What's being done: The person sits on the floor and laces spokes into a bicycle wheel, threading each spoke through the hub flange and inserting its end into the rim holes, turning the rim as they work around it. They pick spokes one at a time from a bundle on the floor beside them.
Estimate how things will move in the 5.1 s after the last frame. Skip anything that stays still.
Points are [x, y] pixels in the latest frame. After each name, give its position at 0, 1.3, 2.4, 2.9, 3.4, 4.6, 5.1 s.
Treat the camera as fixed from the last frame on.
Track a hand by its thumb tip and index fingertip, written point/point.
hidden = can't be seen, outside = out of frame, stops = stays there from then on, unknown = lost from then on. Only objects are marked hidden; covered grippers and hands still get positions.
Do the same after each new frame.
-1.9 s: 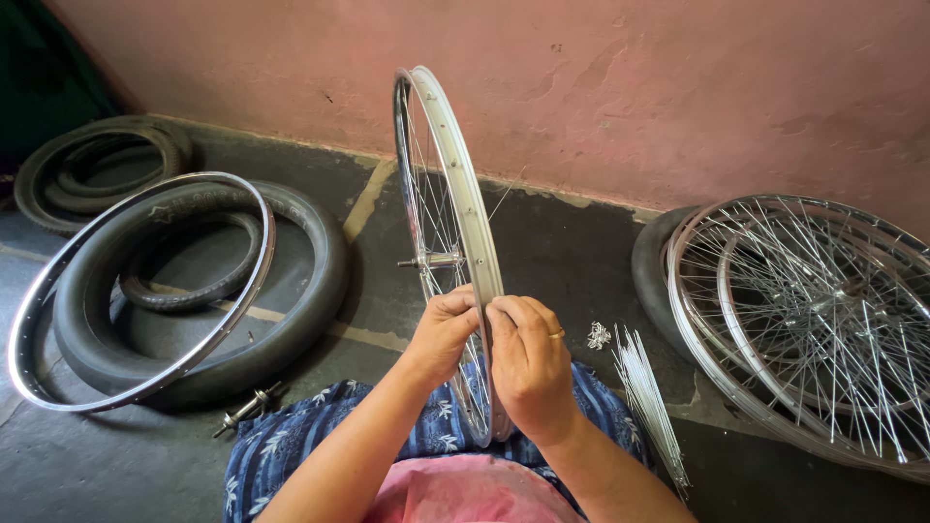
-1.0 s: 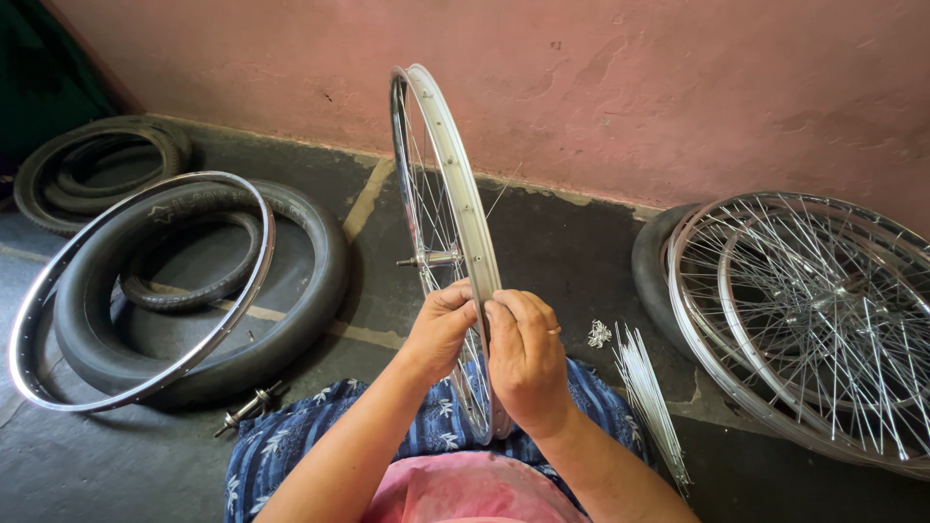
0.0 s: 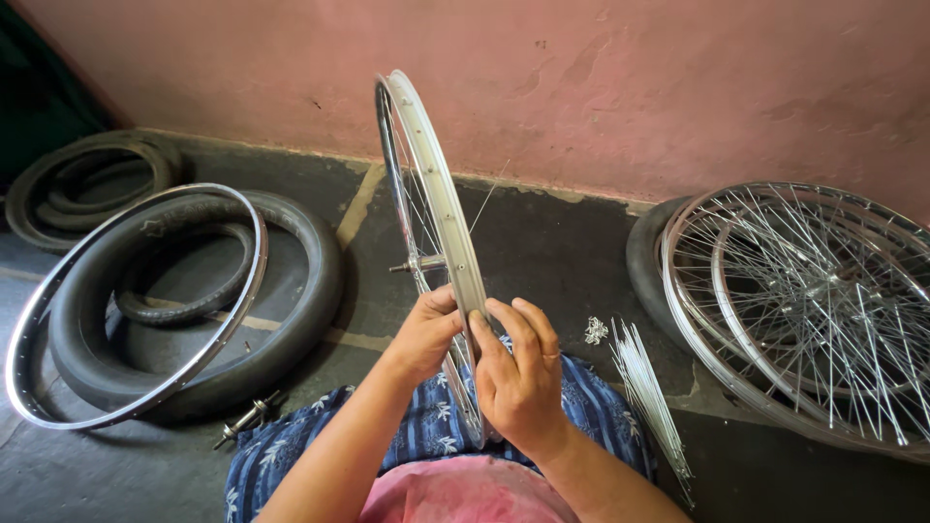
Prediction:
partly laced silver bicycle wheel: [436, 261] [432, 256] [431, 254] [427, 256] [392, 244] [394, 252] [391, 253]
left hand: [472, 310]/[481, 304] [466, 304]/[480, 296] [456, 302]/[477, 293] [474, 302]/[455, 257] [332, 315]/[332, 229] [329, 338]/[328, 263] [324, 365]/[327, 291]
right hand: [486, 347]/[479, 314] [461, 403]/[485, 364] [459, 402]/[483, 365] [455, 406]/[477, 369] [422, 382]/[434, 340] [382, 281]/[358, 251] [398, 259]/[405, 254]

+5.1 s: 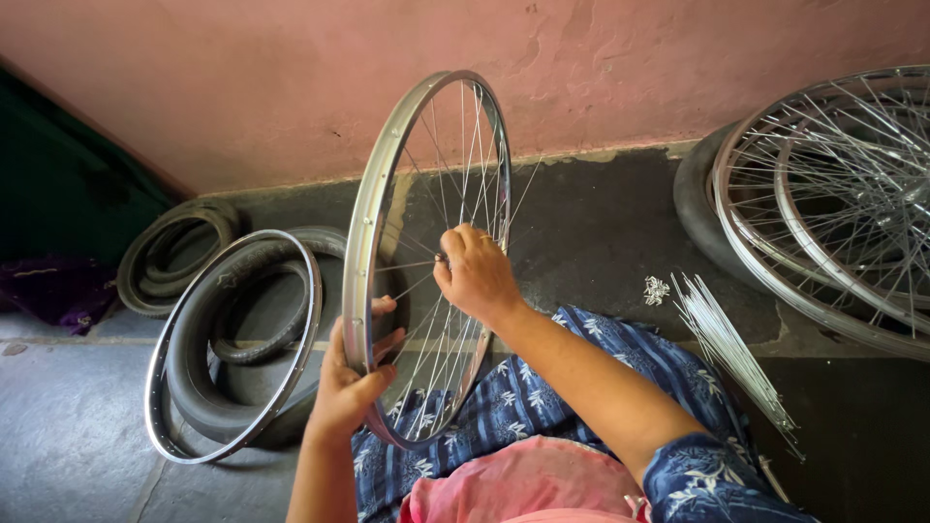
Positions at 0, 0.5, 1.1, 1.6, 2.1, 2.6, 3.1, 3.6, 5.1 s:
partly laced silver bicycle wheel: [430, 259] [432, 253] [422, 256] [397, 239] [390, 224] [423, 237] [460, 253] [464, 261] [465, 260]
left hand: [390, 373]/[378, 306] [424, 394]/[403, 357] [392, 354]/[401, 312] [350, 332]/[352, 282] [320, 305]/[327, 251] [393, 305]/[397, 277] [525, 320]/[518, 293] [518, 298]/[524, 299] [527, 310]/[537, 306]
right hand: [438, 262]/[444, 256] [427, 264]/[421, 263] [453, 293]/[451, 270] [651, 301]/[660, 297] [660, 297]/[660, 297] [605, 294]/[602, 296] [527, 423]/[526, 413] [546, 431]/[543, 419] [536, 321]/[527, 305]

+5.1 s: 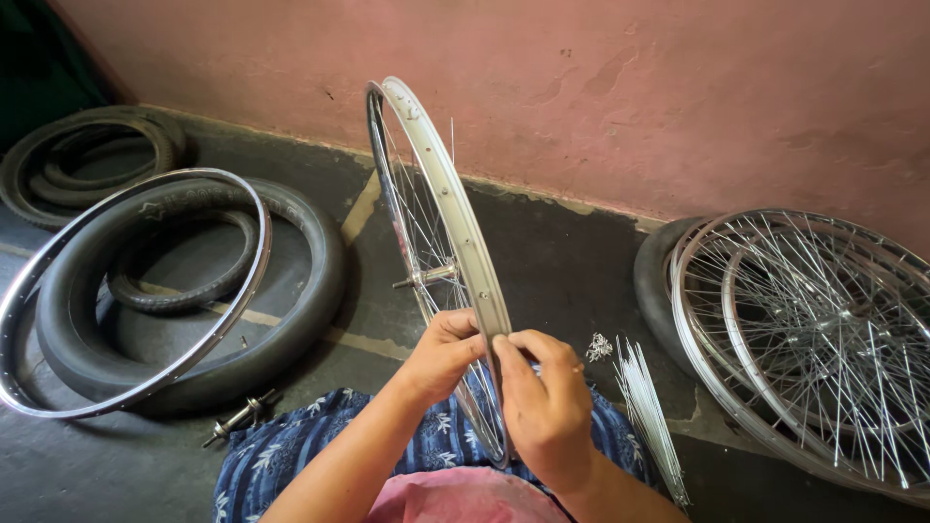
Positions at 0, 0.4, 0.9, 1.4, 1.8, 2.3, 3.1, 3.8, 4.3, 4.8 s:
partly laced silver bicycle wheel: [443, 273] [444, 271] [449, 268] [450, 266] [449, 262] [450, 262] [446, 259] [456, 262] [475, 260] [470, 259]
left hand: [490, 340]/[500, 338] [499, 345]/[506, 348] [508, 347]/[520, 357] [513, 355]/[525, 366] [511, 359]/[523, 370] [507, 368]/[520, 376] [505, 365]/[519, 363] [498, 342]/[509, 331] [508, 348]/[519, 345] [507, 343]/[514, 338]
right hand: [504, 357]/[503, 340] [511, 365]/[507, 352] [527, 382]/[516, 358] [535, 398]/[548, 371] [528, 432]/[583, 401] [514, 440]/[572, 402] [550, 419]/[562, 358] [549, 366]/[546, 358] [564, 366]/[564, 356] [553, 369]/[553, 359]

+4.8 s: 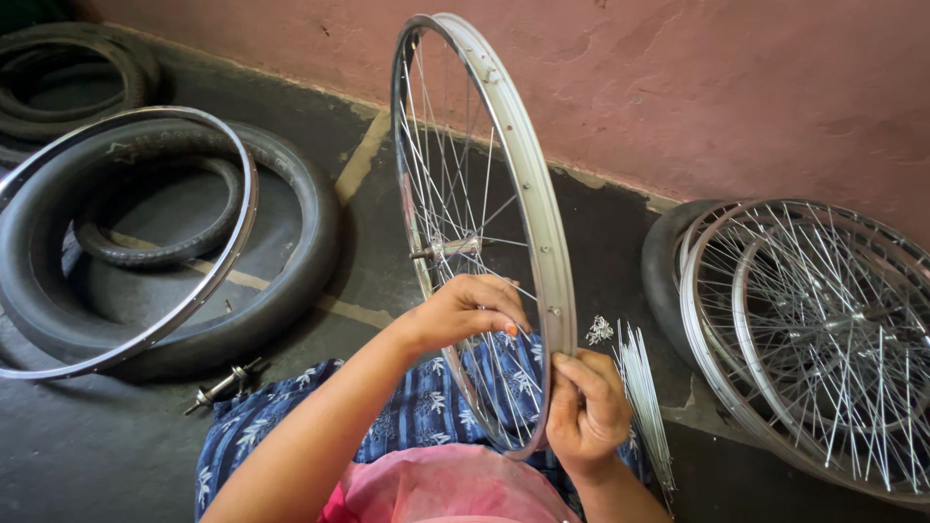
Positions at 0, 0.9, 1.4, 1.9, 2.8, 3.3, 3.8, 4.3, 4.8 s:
partly laced silver bicycle wheel: [481, 241] [459, 245] stops
left hand: [514, 334]/[522, 329] [514, 344]/[516, 344] [522, 344]/[523, 338] stops
right hand: [562, 365]/[564, 356] [543, 347]/[542, 332] [546, 348]/[550, 336] [543, 350]/[551, 342] [547, 354]/[555, 346] [550, 356]/[554, 347] [554, 360]/[552, 346] [541, 356]/[545, 346] [542, 351]/[548, 348]

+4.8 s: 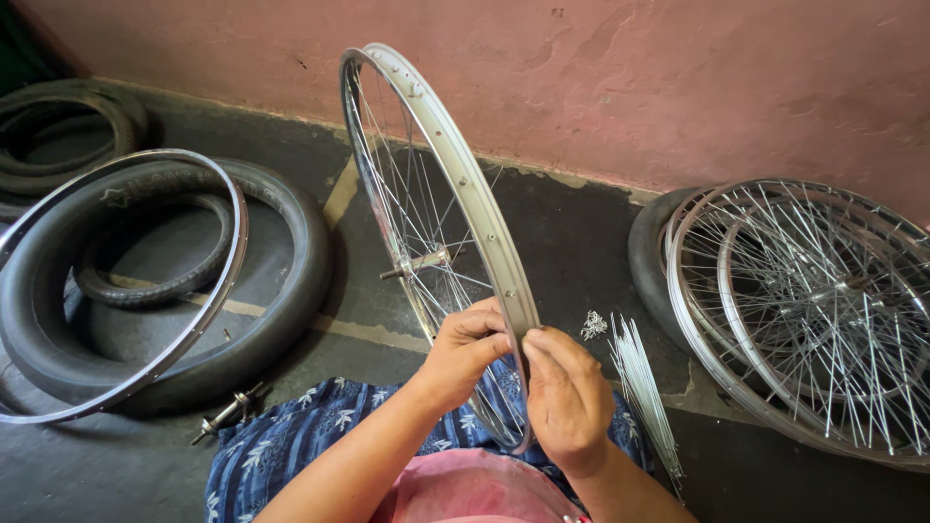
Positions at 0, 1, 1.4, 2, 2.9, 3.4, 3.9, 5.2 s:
left hand: [515, 342]/[517, 340] [509, 348]/[513, 337] [502, 341]/[515, 337] [501, 343]/[515, 338] [501, 347]/[517, 354] [492, 340]/[505, 335] [494, 350]/[503, 343] [496, 352]/[507, 341]
right hand: [528, 344]/[532, 340] [532, 367]/[523, 348] [530, 373]/[520, 347] [531, 378]/[557, 348] [527, 381]/[560, 359] [525, 382]/[559, 361] [522, 389]/[554, 359] [515, 366]/[514, 354]

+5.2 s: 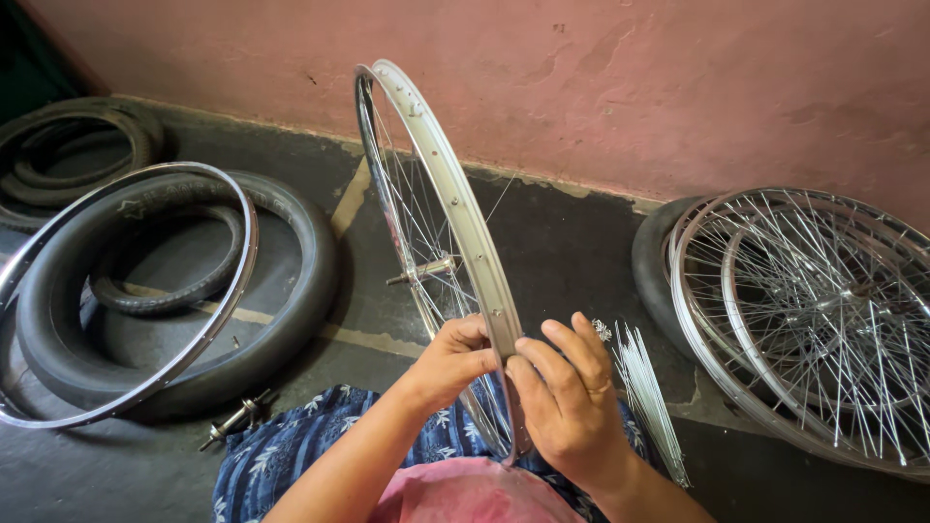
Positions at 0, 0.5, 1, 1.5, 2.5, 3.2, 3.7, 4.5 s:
partly laced silver bicycle wheel: [442, 264] [441, 262] [447, 274] [438, 282] [453, 287] [427, 277] [385, 251] [429, 256]
left hand: [499, 358]/[509, 347] [502, 351]/[514, 345] [507, 319]/[489, 269] [480, 351]/[468, 301] [496, 417]/[485, 367] [455, 412]/[448, 356] [328, 381]/[324, 306] [388, 401]/[390, 321]
right hand: [518, 371]/[516, 358] [484, 398]/[516, 352] [488, 370]/[511, 327] [463, 417]/[490, 373] [436, 268]/[465, 183] [534, 228]/[552, 190] [469, 274]/[468, 268] [456, 320]/[453, 313]

